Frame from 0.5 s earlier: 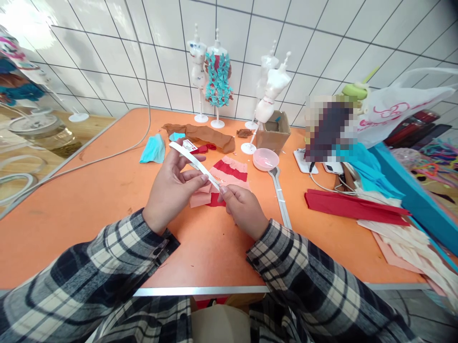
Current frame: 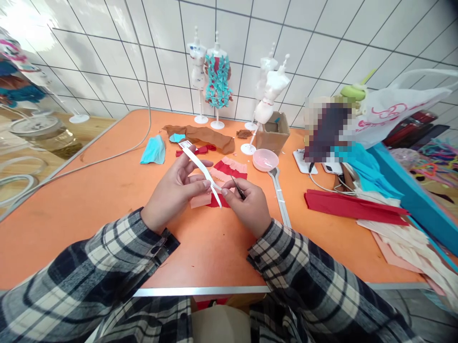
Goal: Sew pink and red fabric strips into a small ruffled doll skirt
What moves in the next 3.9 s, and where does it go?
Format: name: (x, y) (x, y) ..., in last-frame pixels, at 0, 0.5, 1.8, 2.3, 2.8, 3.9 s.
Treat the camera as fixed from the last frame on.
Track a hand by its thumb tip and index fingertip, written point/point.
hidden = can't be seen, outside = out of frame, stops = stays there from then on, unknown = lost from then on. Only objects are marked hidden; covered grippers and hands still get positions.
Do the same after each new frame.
small dark thread snips: (238, 189) hidden hidden hidden hidden (263, 175)
right hand: (223, 191)/(222, 194) (226, 185)/(221, 187) (220, 188)/(224, 207) (219, 190)/(223, 206) (218, 190)/(218, 205) (241, 175)/(238, 168)

